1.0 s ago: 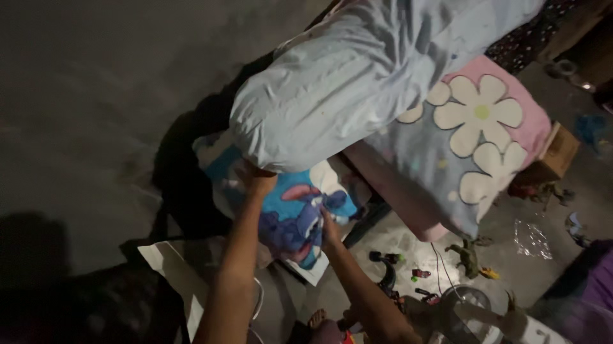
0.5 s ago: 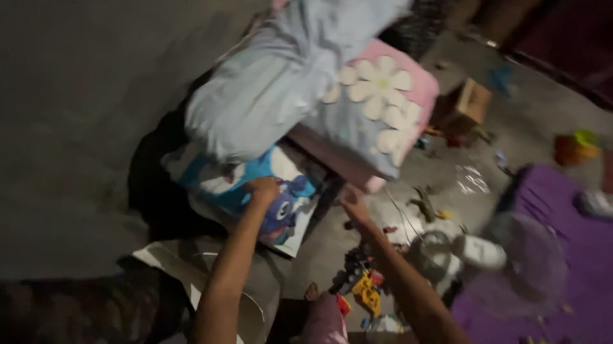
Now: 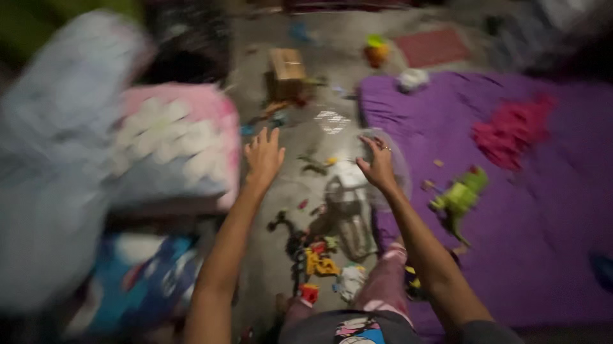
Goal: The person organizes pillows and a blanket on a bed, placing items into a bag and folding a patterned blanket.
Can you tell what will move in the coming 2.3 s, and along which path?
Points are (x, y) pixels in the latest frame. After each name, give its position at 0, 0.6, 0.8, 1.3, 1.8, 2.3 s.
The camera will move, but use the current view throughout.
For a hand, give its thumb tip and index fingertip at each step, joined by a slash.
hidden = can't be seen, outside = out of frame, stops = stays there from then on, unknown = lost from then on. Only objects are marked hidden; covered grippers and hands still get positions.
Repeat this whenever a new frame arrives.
left hand: (282, 152)/(274, 130) (462, 152)/(475, 133) (495, 149)/(509, 132) (500, 137)/(510, 121) (505, 145)/(509, 133) (488, 151)/(488, 141)
right hand: (357, 160)/(362, 139) (548, 226)/(572, 216) (588, 243)/(612, 233) (585, 192)/(595, 179) (544, 169)/(548, 157) (512, 167)/(514, 155)

